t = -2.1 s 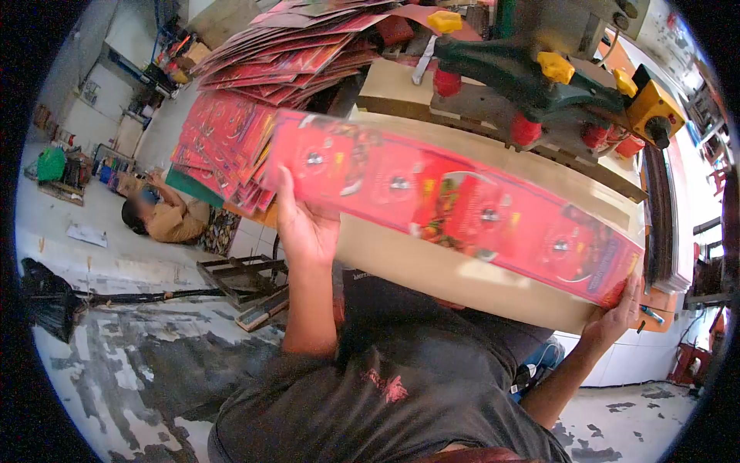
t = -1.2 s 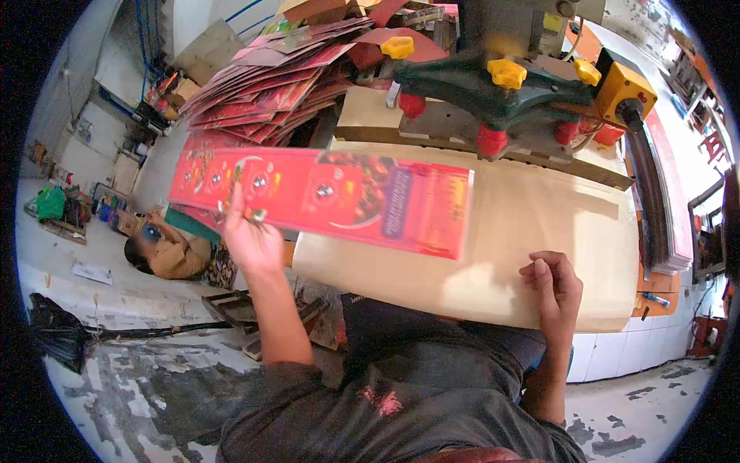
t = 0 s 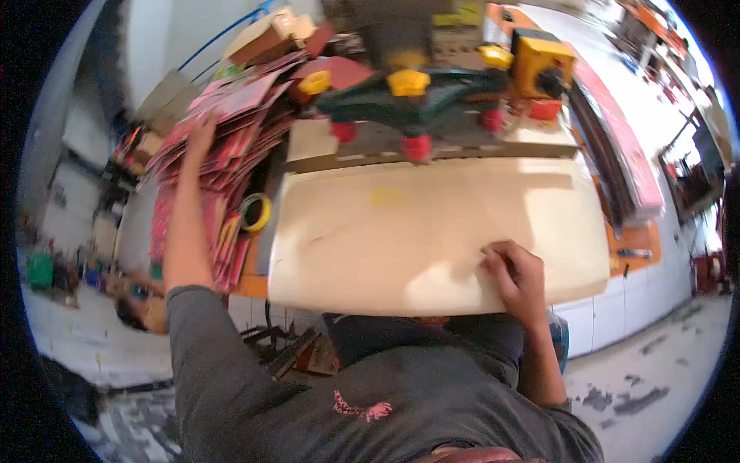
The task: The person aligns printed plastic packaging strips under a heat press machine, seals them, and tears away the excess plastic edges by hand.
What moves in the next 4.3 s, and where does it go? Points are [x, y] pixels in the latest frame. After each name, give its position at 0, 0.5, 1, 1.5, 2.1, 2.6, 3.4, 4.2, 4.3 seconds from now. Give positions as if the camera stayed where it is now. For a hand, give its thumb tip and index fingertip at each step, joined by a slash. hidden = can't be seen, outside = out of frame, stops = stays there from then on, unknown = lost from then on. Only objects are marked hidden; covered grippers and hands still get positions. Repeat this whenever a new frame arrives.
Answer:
left hand: [216, 113]/[216, 110] [196, 152]/[184, 134] [314, 279]/[359, 232] [469, 393]/[521, 374] [465, 420]/[503, 401] [466, 416]/[500, 399] [459, 415]/[495, 393] [440, 367]/[456, 338] [431, 347]/[442, 324]
right hand: [493, 252]/[490, 251] [492, 258]/[488, 253] [369, 385]/[346, 342] [602, 249]/[614, 230] [651, 186]/[674, 184] [643, 184]/[666, 182] [648, 184]/[662, 190] stops

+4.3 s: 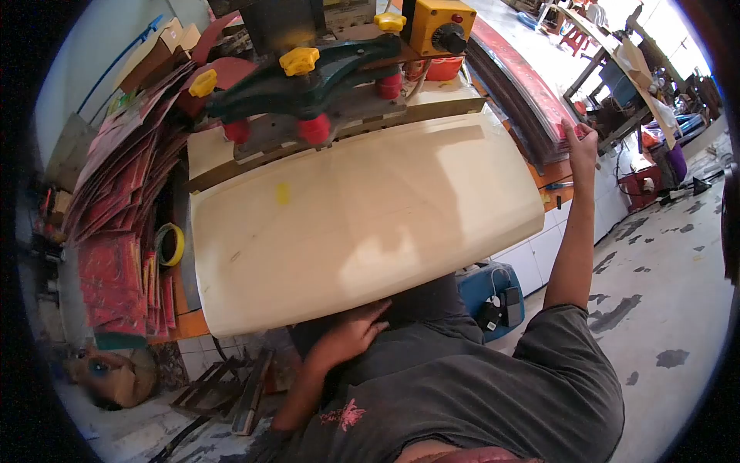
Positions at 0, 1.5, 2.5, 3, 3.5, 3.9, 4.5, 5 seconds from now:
red printed plastic packaging strip: [527, 73] [533, 65] [601, 49] [534, 81] [430, 246] [346, 222] [347, 222] [354, 231]
left hand: [388, 329]/[390, 303] [371, 290]/[369, 278] [395, 338]/[400, 316] [318, 359]/[365, 304] [206, 307]/[232, 275] [195, 267]/[202, 271] [196, 263]/[205, 268] [200, 269]/[203, 263]
right hand: [562, 119]/[580, 126] [579, 111]/[576, 107] [618, 213]/[614, 206] [611, 213]/[607, 205] [595, 198]/[585, 180] [512, 173]/[502, 159] [499, 171]/[490, 163] [513, 172]/[501, 159]

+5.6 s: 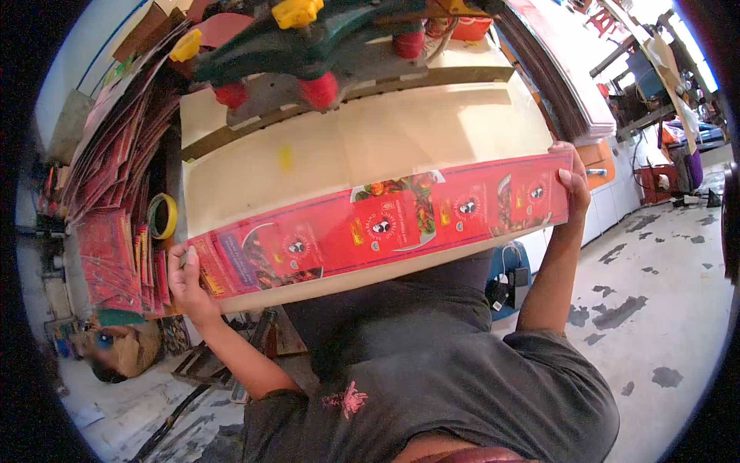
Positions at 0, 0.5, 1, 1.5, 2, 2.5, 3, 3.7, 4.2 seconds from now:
red printed plastic packaging strip: [379, 226] [376, 231] [378, 239] [379, 223] [373, 180] [364, 169] stops
left hand: [189, 253]/[190, 245] [184, 248]/[191, 238] [185, 254]/[192, 251] [185, 242]/[191, 231] [191, 240]/[184, 213] [191, 246]/[181, 229] [200, 236]/[193, 220] [182, 239]/[176, 225] [188, 237]/[176, 221]
right hand: [568, 171]/[552, 147] [558, 163]/[544, 156] [561, 163]/[549, 158] [562, 148]/[543, 134] [564, 152]/[547, 124] [554, 147]/[555, 117] [538, 141]/[541, 121] [550, 164]/[554, 117] [538, 150]/[540, 121]

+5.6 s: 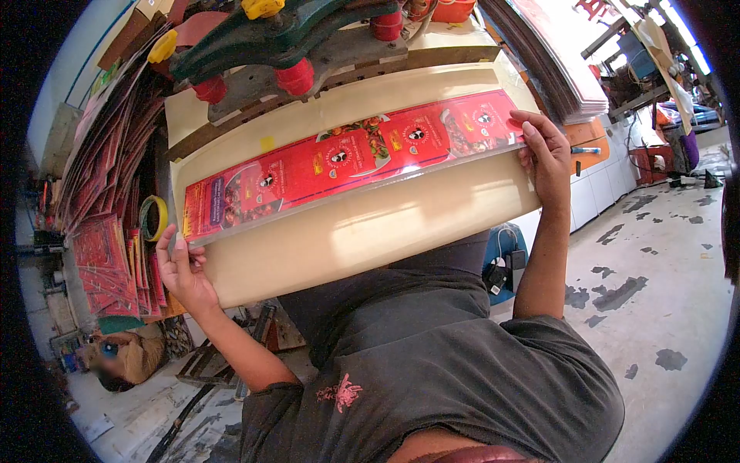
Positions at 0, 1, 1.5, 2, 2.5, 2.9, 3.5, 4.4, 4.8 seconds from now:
red printed plastic packaging strip: [341, 156] [340, 156] [339, 153] [331, 140] [327, 123] [329, 121] [326, 132] [327, 168] [330, 179]
left hand: [177, 238]/[170, 226] [176, 238]/[171, 226] [181, 232]/[170, 218] [184, 215]/[182, 207] [187, 195]/[183, 185] [189, 194]/[183, 188] [182, 197]/[180, 194] [172, 208]/[173, 201] [164, 211]/[172, 206]
right hand: [527, 124]/[515, 114] [527, 124]/[515, 116] [520, 121]/[518, 104] [499, 115]/[500, 97] [489, 93]/[488, 85] [489, 90]/[487, 82] [499, 92]/[493, 84] [510, 95]/[503, 91] [515, 97]/[511, 96]

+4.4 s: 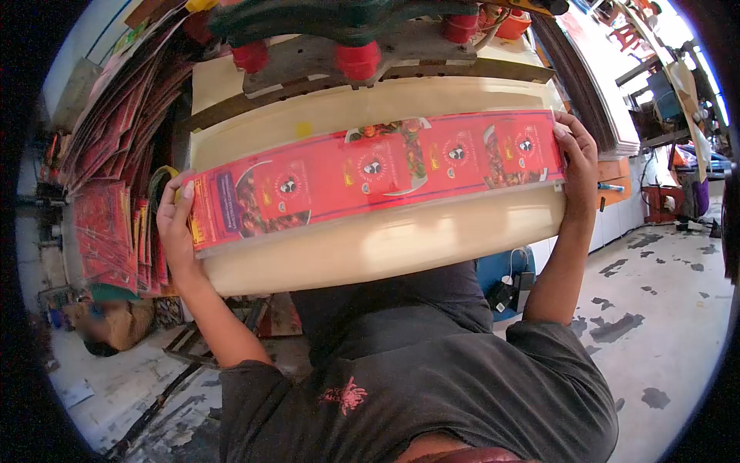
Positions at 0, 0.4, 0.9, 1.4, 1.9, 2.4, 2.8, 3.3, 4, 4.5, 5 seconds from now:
red printed plastic packaging strip: [372, 168] [374, 181] [372, 184] [373, 192] [381, 185] [383, 186] [383, 188] [385, 173] [386, 143] [385, 142] [383, 132]
left hand: [188, 184]/[190, 176] [180, 186]/[188, 181] [186, 186]/[196, 182] [187, 188]/[193, 184] [177, 188]/[185, 186] [179, 188]/[184, 185] [181, 187]/[188, 188] [180, 187]/[187, 181] [201, 187]/[191, 172] [204, 181]/[203, 179] [213, 170]/[206, 158]
right hand: [559, 125]/[551, 120] [563, 128]/[557, 126] [565, 128]/[559, 130] [567, 125]/[561, 133] [555, 126]/[546, 129] [559, 126]/[548, 130] [555, 126]/[547, 132] [565, 120]/[561, 109] [571, 124]/[572, 108] [554, 122]/[554, 113] [541, 115]/[541, 107]

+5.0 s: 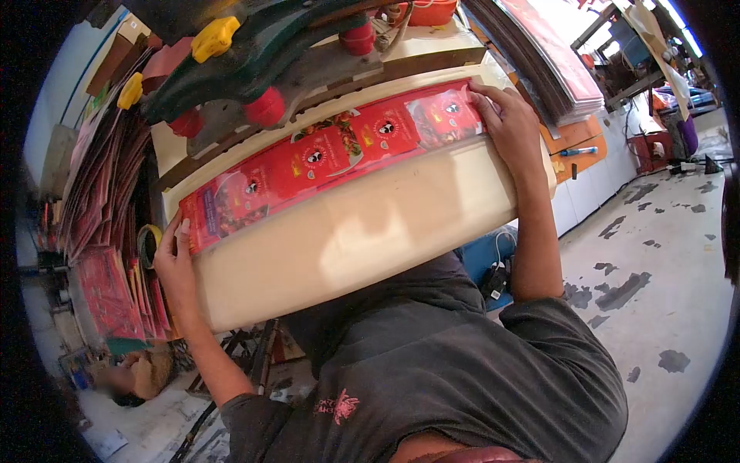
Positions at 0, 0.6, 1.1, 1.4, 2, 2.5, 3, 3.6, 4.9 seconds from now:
red printed plastic packaging strip: [316, 157] [305, 149] [306, 149] [303, 151] [292, 153] [299, 154] [304, 148] [305, 147] [295, 155]

